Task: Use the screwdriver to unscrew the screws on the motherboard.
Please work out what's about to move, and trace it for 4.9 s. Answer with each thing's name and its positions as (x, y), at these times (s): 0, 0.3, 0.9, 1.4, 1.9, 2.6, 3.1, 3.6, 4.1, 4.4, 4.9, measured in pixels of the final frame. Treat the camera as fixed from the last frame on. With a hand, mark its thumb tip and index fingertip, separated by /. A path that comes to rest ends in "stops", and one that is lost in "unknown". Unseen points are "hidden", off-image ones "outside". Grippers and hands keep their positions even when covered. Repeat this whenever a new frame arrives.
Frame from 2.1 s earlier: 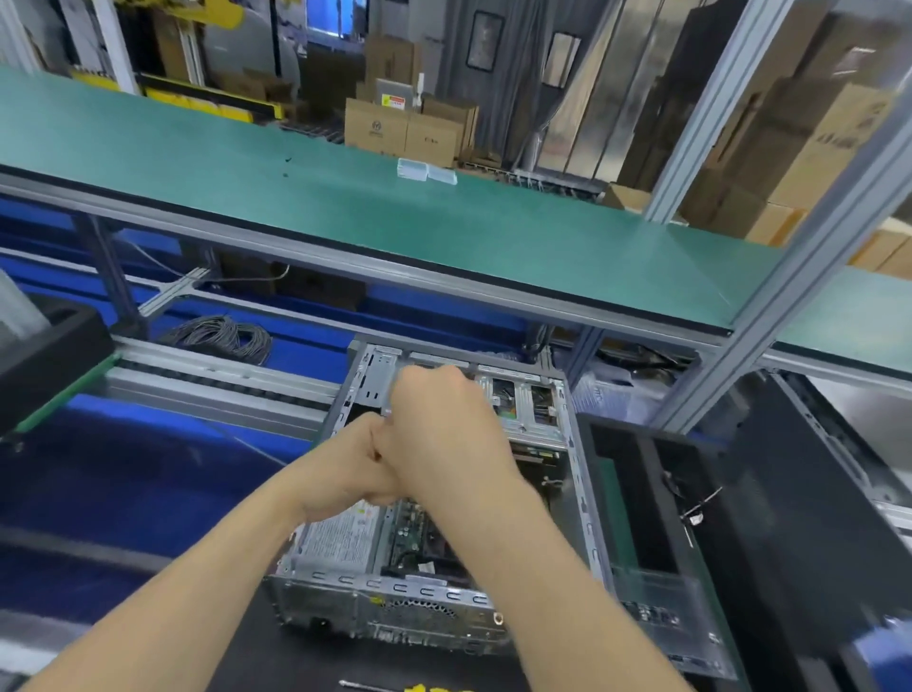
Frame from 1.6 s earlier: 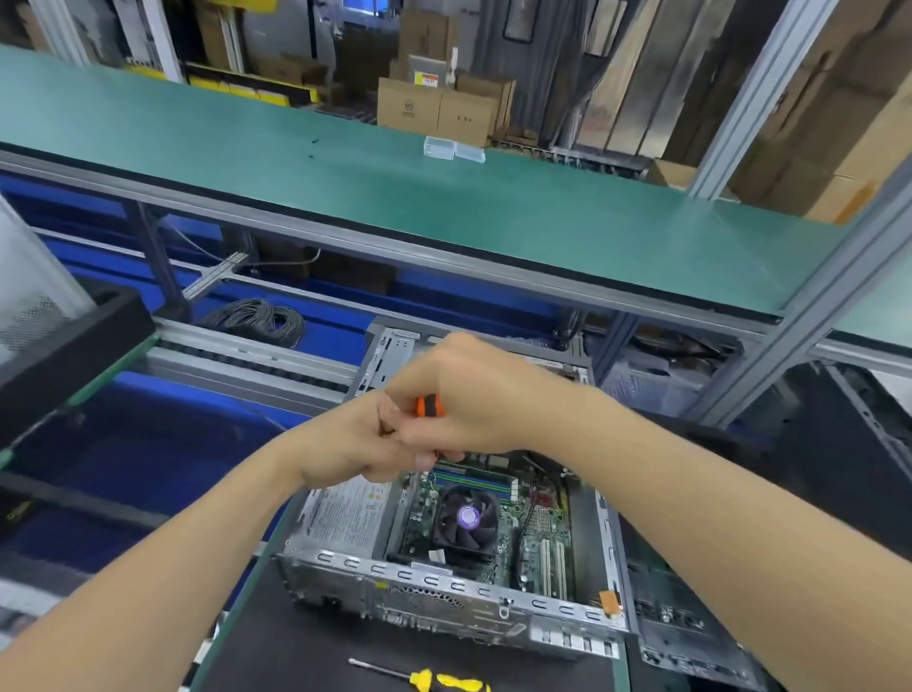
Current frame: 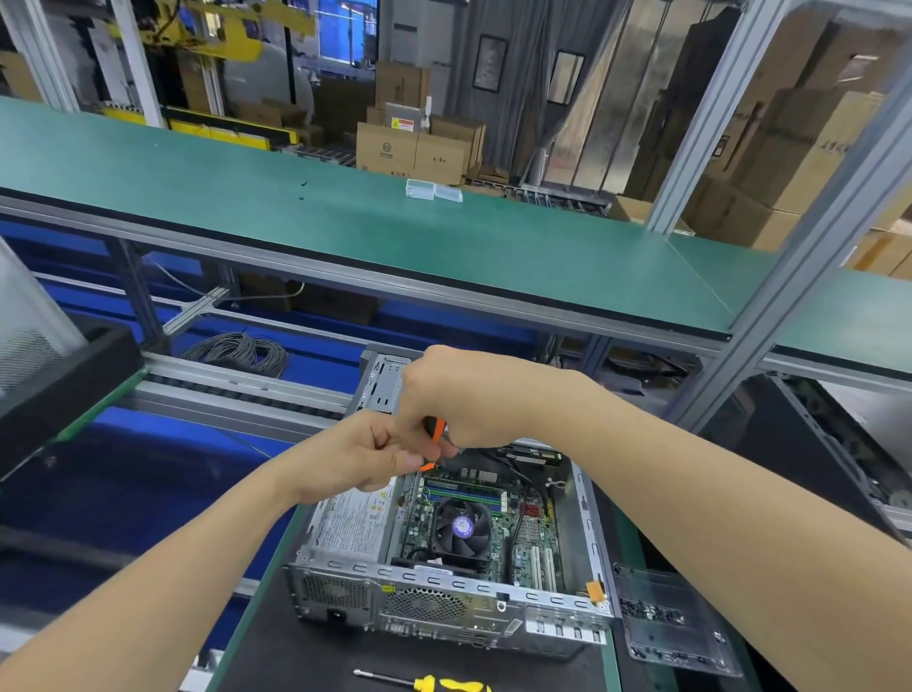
orange and black screwdriver: (435, 432) (424, 423) (413, 455) (419, 429) (418, 423) (418, 412) (421, 404) (400, 395) (411, 370) (427, 355) (560, 274)
left hand: (425, 454)/(444, 455) (429, 475)/(378, 467) (438, 468)/(444, 454) (421, 466)/(407, 477) (430, 479)/(394, 474) (418, 466)/(426, 457) (424, 471)/(404, 454) (413, 475)/(378, 473) (415, 478)/(408, 463) (416, 477)/(427, 461) (453, 504)/(453, 479)
right hand: (450, 422)/(438, 449) (406, 446)/(395, 427) (414, 405)/(421, 412) (414, 448)/(410, 439) (397, 448)/(398, 431) (406, 436)/(403, 422) (397, 422)/(393, 401) (374, 415)/(393, 414) (386, 387)/(401, 403) (403, 368)/(419, 390) (524, 288)/(534, 314)

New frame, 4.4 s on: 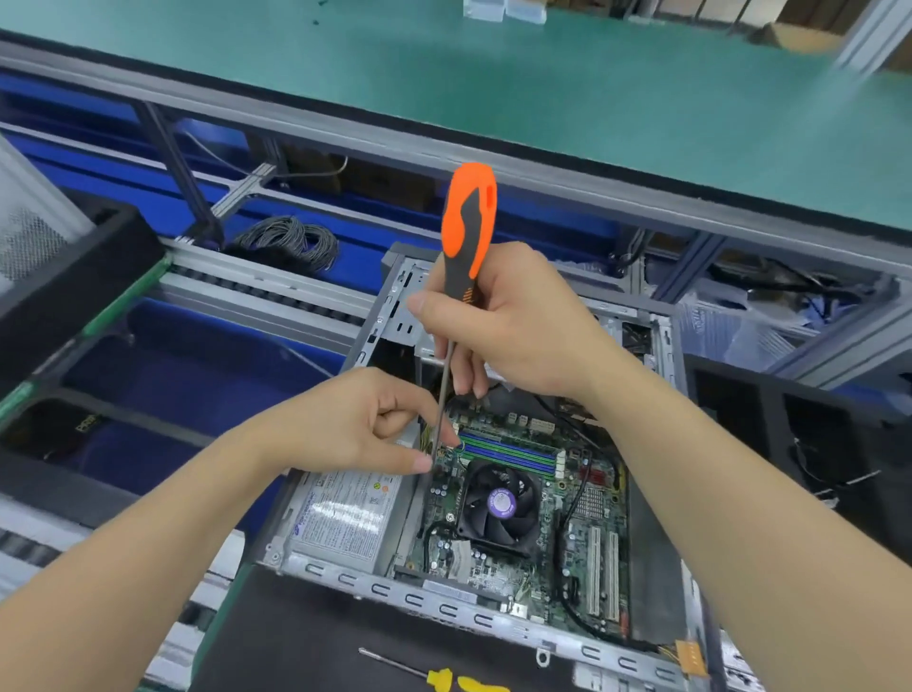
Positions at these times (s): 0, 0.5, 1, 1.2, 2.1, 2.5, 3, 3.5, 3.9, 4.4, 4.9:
orange and black screwdriver: (460, 274) (799, 97) outside outside (718, 345) (710, 351) (682, 350) (712, 335) (666, 426) (664, 298) (654, 420)
left hand: (436, 458)/(454, 434) (485, 512)/(491, 465) (528, 478)/(523, 475) (504, 451)/(493, 467) (626, 429)/(630, 430) (629, 432)/(629, 436) (615, 427)/(617, 432) (631, 423)/(642, 447) (715, 396)/(651, 388) (667, 350)/(683, 359) (688, 395)/(659, 411)
right hand: (417, 299)/(444, 335) (684, 138)/(693, 208) (831, 131)/(810, 221) (830, 154)/(818, 230) (696, 346)/(701, 385) (694, 354)/(700, 392) (657, 357)/(669, 383) (680, 305)/(741, 360) (706, 297)/(723, 291) (658, 321)/(689, 325) (671, 287)/(692, 276)

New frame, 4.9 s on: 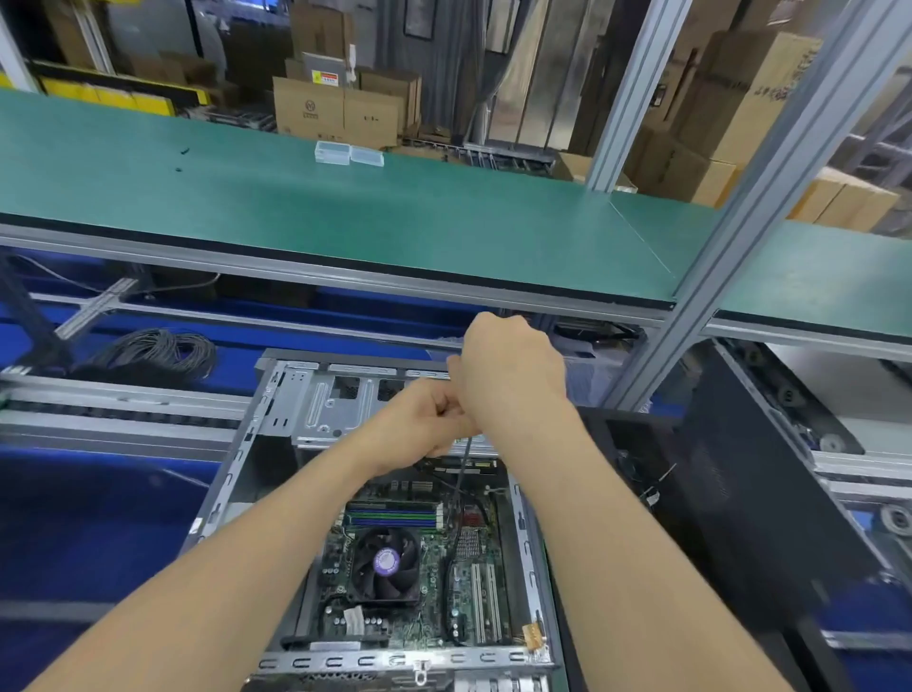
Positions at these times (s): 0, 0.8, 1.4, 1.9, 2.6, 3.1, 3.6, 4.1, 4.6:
orange and black screwdriver: (466, 454) (469, 402) (486, 396) (492, 405) (486, 431) (483, 391) (481, 386) (477, 420) (487, 396)
left hand: (481, 431)/(460, 445) (481, 420)/(486, 424) (485, 436)/(485, 442) (484, 429)/(501, 438) (494, 438)/(481, 448) (485, 428)/(492, 415) (491, 429)/(453, 443) (510, 428)/(480, 429) (495, 423)/(473, 430)
right hand: (465, 358)/(475, 349) (435, 349)/(488, 358) (490, 416)/(476, 410) (511, 403)/(493, 431) (472, 371)/(503, 374) (492, 406)/(479, 414) (457, 423)/(462, 403) (489, 368)/(491, 373) (501, 403)/(488, 422)

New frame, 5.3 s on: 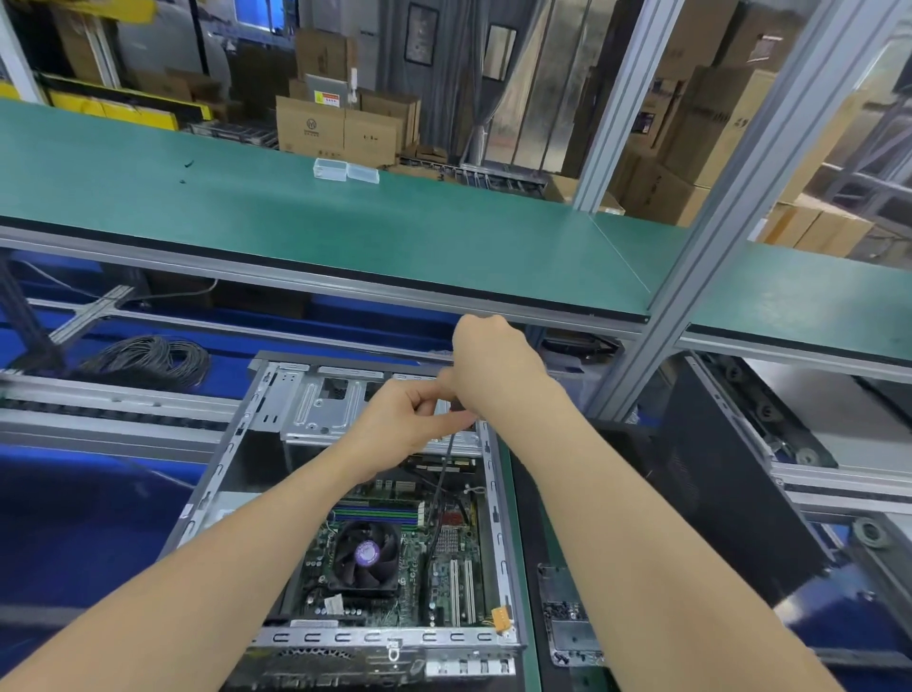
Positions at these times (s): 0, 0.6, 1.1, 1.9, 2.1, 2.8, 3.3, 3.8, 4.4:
orange and black screwdriver: (450, 442) (466, 389) (451, 449) (446, 379) (458, 378) (509, 325) (497, 357) (494, 400) (497, 399)
left hand: (472, 405)/(475, 400) (465, 415)/(467, 415) (473, 415)/(455, 427) (455, 426)/(463, 432) (411, 478)/(409, 462) (422, 523)/(416, 512) (391, 499)/(393, 497) (468, 467)/(480, 462) (480, 458)/(486, 463)
right hand: (458, 368)/(466, 356) (484, 383)/(469, 403) (431, 356)/(468, 357) (428, 392)/(441, 383) (438, 393)/(446, 396) (486, 338)/(489, 346) (478, 370)/(489, 375) (475, 408)/(489, 414) (478, 406)/(490, 411)

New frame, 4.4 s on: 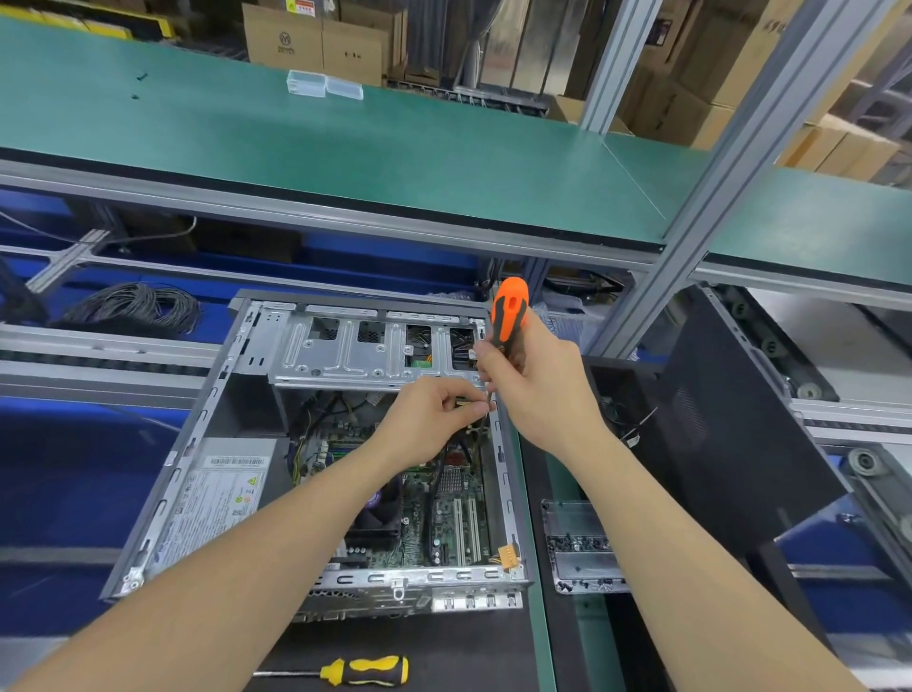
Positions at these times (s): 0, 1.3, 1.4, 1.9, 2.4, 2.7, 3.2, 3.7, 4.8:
orange and black screwdriver: (503, 334) (508, 331) (509, 332) (509, 331) (508, 347) (512, 332) (507, 316) (501, 300) (494, 310)
left hand: (484, 398)/(490, 403) (488, 400)/(494, 405) (489, 400)/(493, 406) (487, 399)/(491, 404) (504, 398)/(514, 413) (504, 393)/(509, 413) (506, 343)/(517, 339) (509, 344)/(519, 348) (501, 354)/(515, 358)
right hand: (482, 341)/(496, 347) (487, 341)/(500, 345) (488, 341)/(500, 346) (487, 341)/(498, 345) (487, 379)/(480, 379) (476, 337)/(517, 327) (485, 294)/(509, 294) (489, 328)/(502, 318) (481, 338)/(485, 332)

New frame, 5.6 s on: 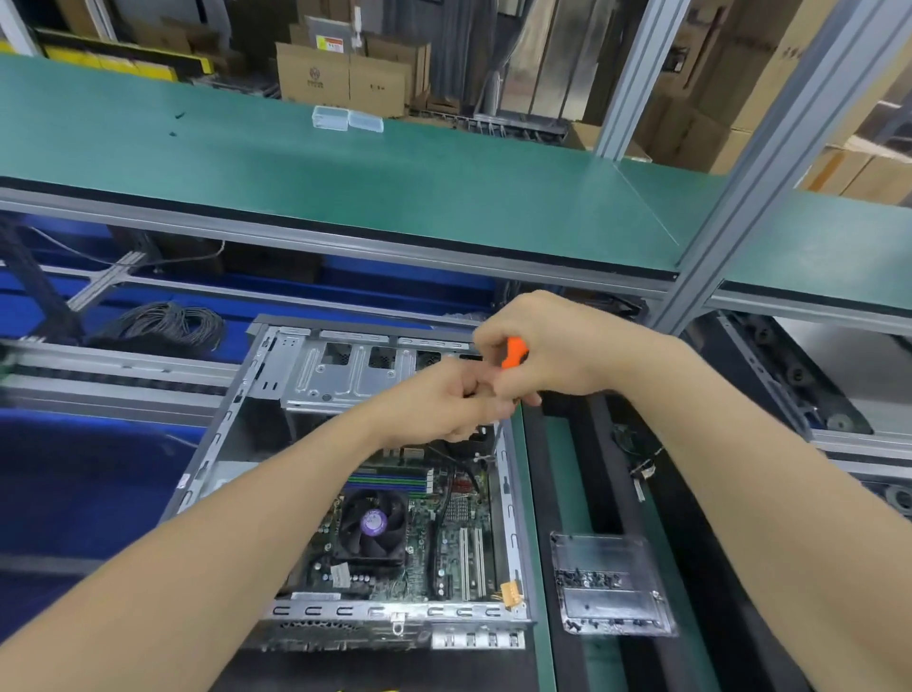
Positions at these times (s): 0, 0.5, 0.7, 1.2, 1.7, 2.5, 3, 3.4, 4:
left hand: (512, 399)/(531, 401) (521, 395)/(511, 408) (520, 398)/(509, 386) (523, 399)/(501, 411) (524, 396)/(517, 412) (508, 397)/(493, 410) (523, 405)/(490, 416) (513, 398)/(518, 404) (510, 403)/(480, 411)
right hand: (498, 386)/(516, 376) (475, 336)/(520, 343) (497, 352)/(504, 347) (538, 372)/(513, 402) (454, 326)/(526, 329) (523, 366)/(511, 390) (457, 310)/(520, 338) (490, 348)/(504, 355) (493, 383)/(492, 373)

